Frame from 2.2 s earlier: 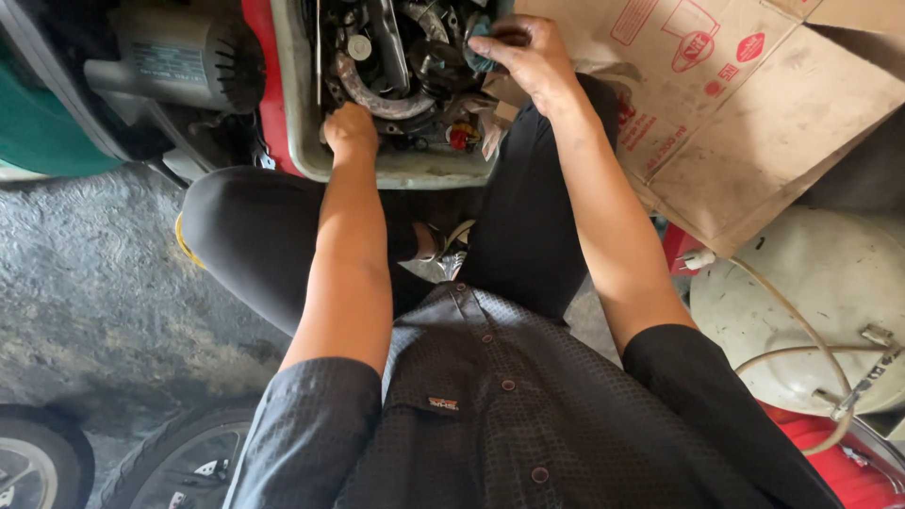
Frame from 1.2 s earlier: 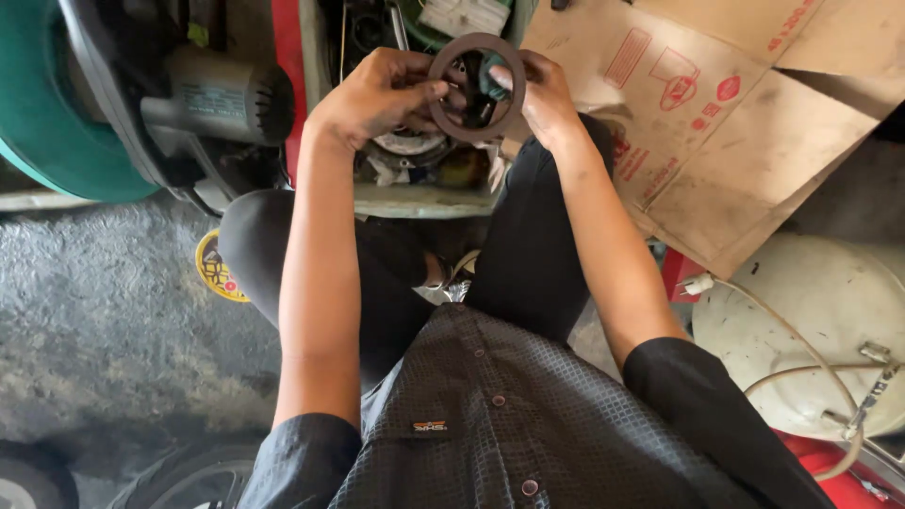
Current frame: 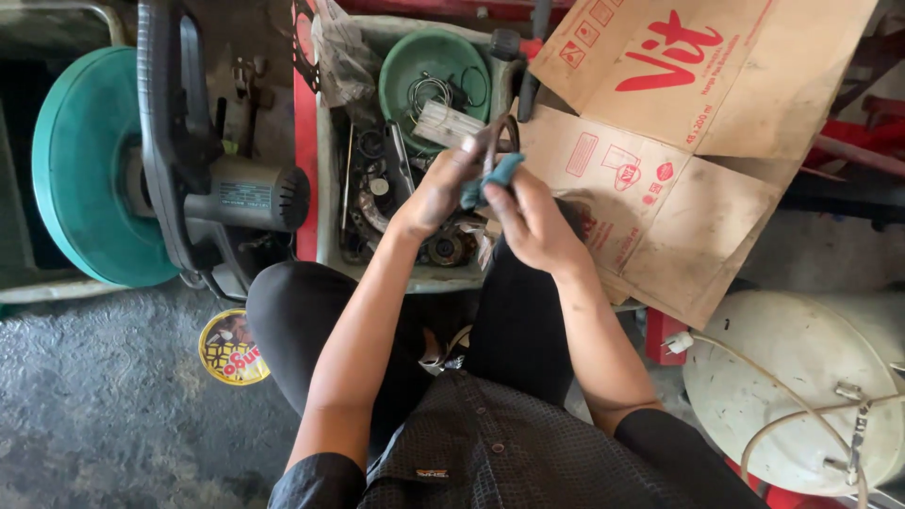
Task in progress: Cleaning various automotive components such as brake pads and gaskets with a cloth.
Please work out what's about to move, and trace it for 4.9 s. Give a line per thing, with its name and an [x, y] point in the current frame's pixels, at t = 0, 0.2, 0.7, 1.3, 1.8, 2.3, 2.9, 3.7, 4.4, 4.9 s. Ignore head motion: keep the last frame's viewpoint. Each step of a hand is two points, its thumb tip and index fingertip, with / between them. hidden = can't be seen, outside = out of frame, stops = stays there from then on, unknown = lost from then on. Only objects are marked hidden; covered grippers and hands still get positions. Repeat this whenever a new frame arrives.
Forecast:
teal cleaning cloth: [492, 180] [490, 180] [485, 136] [489, 205] [460, 118] [490, 89] [524, 108] [544, 161] [690, 191] [680, 189]
brown ring seal: [499, 146] [500, 151] [474, 179] [471, 159] [472, 160] [476, 143] [490, 135] [546, 114] [739, 185] [675, 188]
left hand: [468, 139]/[502, 137] [478, 151]/[502, 150] [449, 134]/[510, 145] [413, 118]/[497, 105] [436, 107]/[495, 112] [443, 94]/[503, 105] [461, 103]/[505, 98] [524, 86]/[556, 59] [676, 197]/[736, 143] [644, 164]/[690, 157]
right hand: [489, 188]/[492, 187] [491, 193]/[491, 192] [491, 161]/[496, 144] [518, 229]/[498, 206] [483, 146]/[473, 118] [506, 113]/[500, 74] [510, 121]/[530, 76] [526, 170]/[543, 161] [671, 191]/[679, 184] [657, 200]/[703, 182]

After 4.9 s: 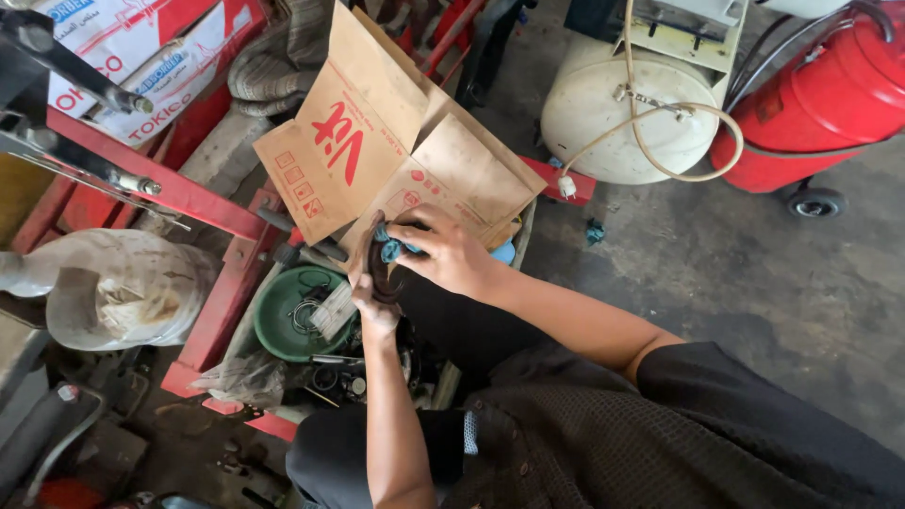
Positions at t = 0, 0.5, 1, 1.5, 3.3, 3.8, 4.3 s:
teal cleaning cloth: [393, 245] [415, 258] [410, 290] [456, 230] hidden [358, 330] [367, 324]
brown ring seal: [380, 263] [381, 263] [347, 269] hidden hidden [301, 364] [301, 364]
left hand: [360, 276]/[379, 221] [357, 271]/[373, 220] [332, 255]/[333, 232] [360, 311]/[341, 330] unknown
right hand: [399, 259]/[389, 232] [409, 270]/[409, 255] [411, 297]/[409, 294] [454, 235]/[444, 228] unknown

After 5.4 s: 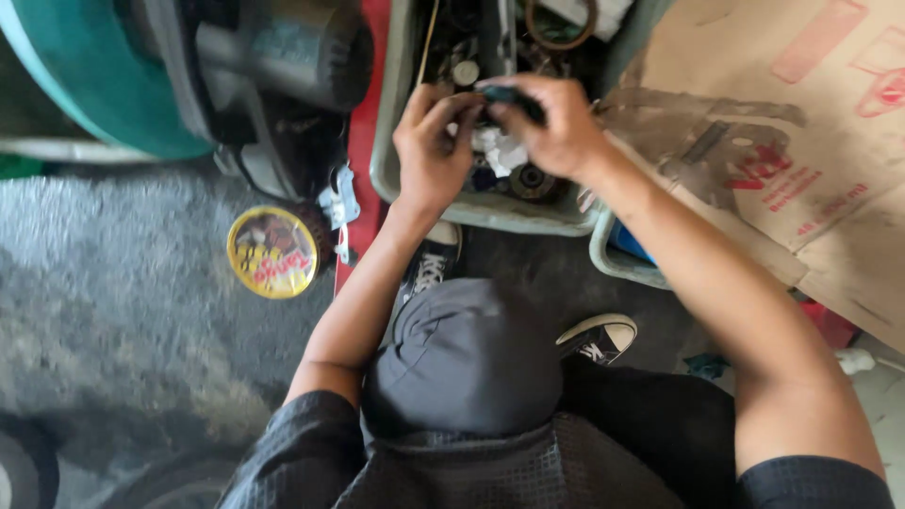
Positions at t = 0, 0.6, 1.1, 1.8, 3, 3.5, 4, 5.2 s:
teal cleaning cloth: [509, 100] [503, 108] [493, 93] [511, 137] hidden [530, 92] [416, 139] [451, 96]
small dark metal part: [464, 107] [481, 106] [488, 111] [491, 139] [359, 229] hidden hidden hidden
left hand: [471, 112]/[473, 100] [473, 116]/[477, 101] [486, 125]/[488, 109] [493, 143]/[487, 141] [368, 224]/[365, 214] [207, 205]/[215, 209] [286, 157]/[264, 147] [285, 144]/[252, 127]
right hand: [495, 107]/[491, 78] [487, 123]/[501, 122] [497, 111]/[493, 114] [494, 156]/[487, 139] [493, 115]/[498, 110] [526, 92]/[522, 83] [406, 137]/[405, 115] [451, 98]/[451, 82]

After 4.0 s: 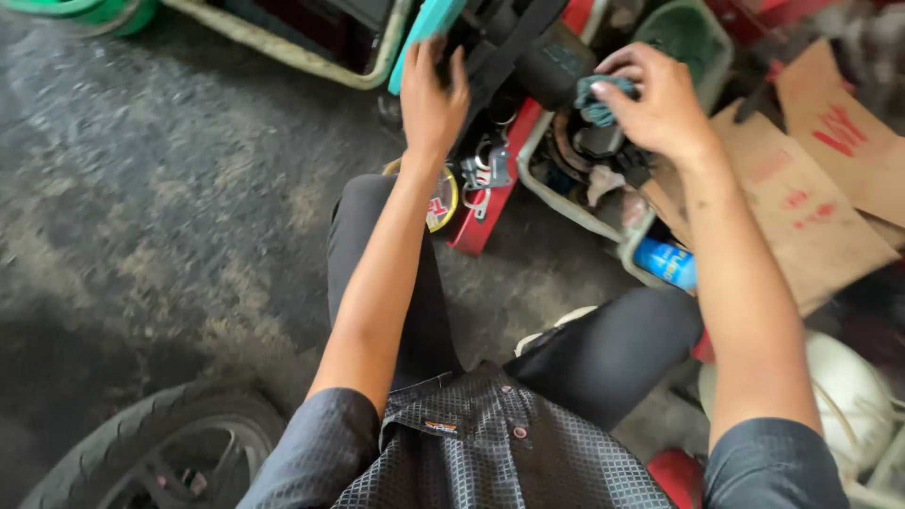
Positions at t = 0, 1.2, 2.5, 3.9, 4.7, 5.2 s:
teal cleaning cloth: [601, 98] [615, 81] [509, 172] [544, 249] [829, 84] [757, 105]
silver four-hole metal gasket: [484, 177] [484, 177] [530, 139] [547, 193] [737, 164] [736, 172]
left hand: [466, 57]/[446, 37] [476, 45]/[472, 14] [506, 193]/[493, 163] [548, 148]/[548, 171] [695, 186]/[720, 169] [689, 191]/[718, 182]
right hand: [597, 91]/[602, 75] [613, 82]/[621, 70] [520, 170]/[518, 162] [544, 225]/[536, 227] [802, 103]/[823, 78] [777, 123]/[775, 99]

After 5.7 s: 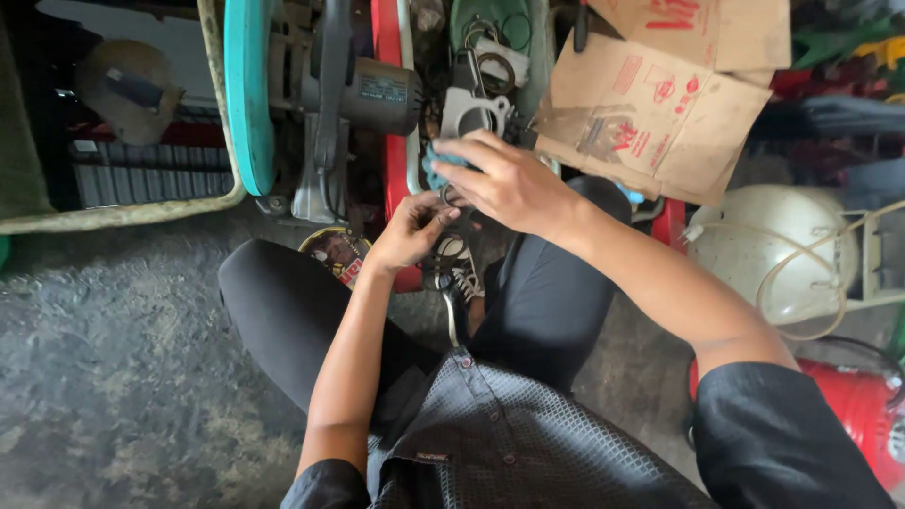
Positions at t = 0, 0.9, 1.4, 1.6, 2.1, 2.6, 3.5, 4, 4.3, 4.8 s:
teal cleaning cloth: [443, 167] [464, 135] [474, 108] [467, 103] [454, 101] [419, 161] [409, 188] [397, 200] [427, 183] [391, 199]
silver four-hole metal gasket: [460, 198] [433, 202] [440, 211] [440, 212] [444, 215] [438, 214] [427, 182] [413, 178] [414, 187] [414, 176]
left hand: [458, 213]/[473, 201] [430, 202]/[413, 148] [436, 209]/[421, 155] [434, 210]/[418, 157] [440, 216]/[432, 161] [434, 204]/[428, 164] [416, 191]/[411, 147] [395, 178]/[393, 146] [389, 174]/[394, 142] [357, 164]/[395, 143]
right hand: [461, 182]/[441, 160] [469, 155]/[458, 137] [477, 126]/[467, 108] [474, 114]/[463, 93] [463, 105]/[451, 99] [424, 182]/[419, 163] [432, 212]/[419, 197] [423, 222]/[407, 206] [438, 205]/[428, 190] [408, 218]/[398, 205]

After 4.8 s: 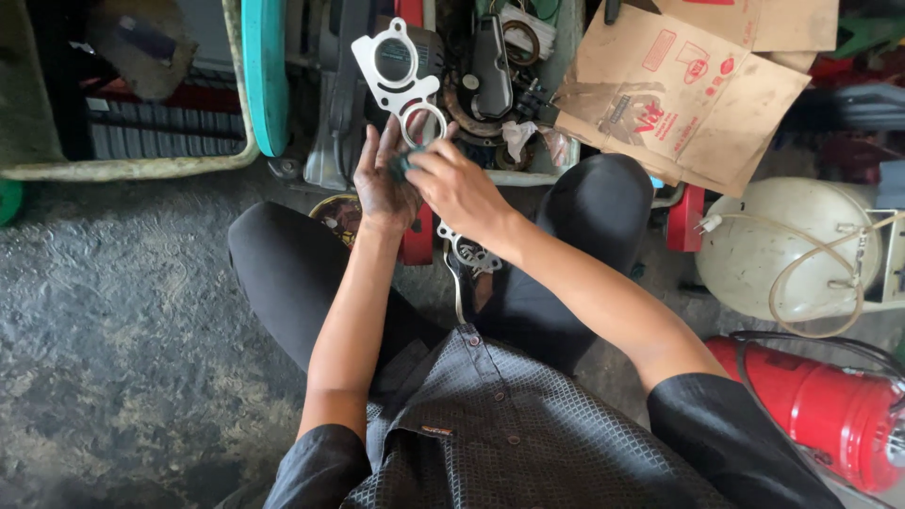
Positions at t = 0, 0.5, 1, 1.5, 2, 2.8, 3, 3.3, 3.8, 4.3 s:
teal cleaning cloth: [403, 165] [410, 154] [434, 171] [432, 177] [441, 183] [437, 224] [450, 221] [471, 186] [417, 219] [413, 194]
silver four-hole metal gasket: [427, 141] [425, 138] [414, 148] [421, 152] [423, 152] [389, 149] [391, 148] [374, 159] [397, 187] [407, 184]
left hand: [367, 128]/[407, 106] [397, 132]/[412, 111] [383, 131]/[393, 106] [394, 133]/[411, 112] [396, 131]/[412, 107] [348, 123]/[353, 93] [341, 123]/[344, 93] [329, 123]/[341, 101] [333, 147]/[416, 103] [354, 143]/[430, 108]
right hand: [421, 186]/[410, 172] [424, 190]/[411, 170] [439, 201]/[434, 187] [442, 189]/[438, 177] [448, 200]/[445, 186] [451, 246]/[445, 233] [459, 247]/[453, 237] [477, 202]/[471, 192] [421, 232]/[414, 216] [415, 225]/[406, 210]

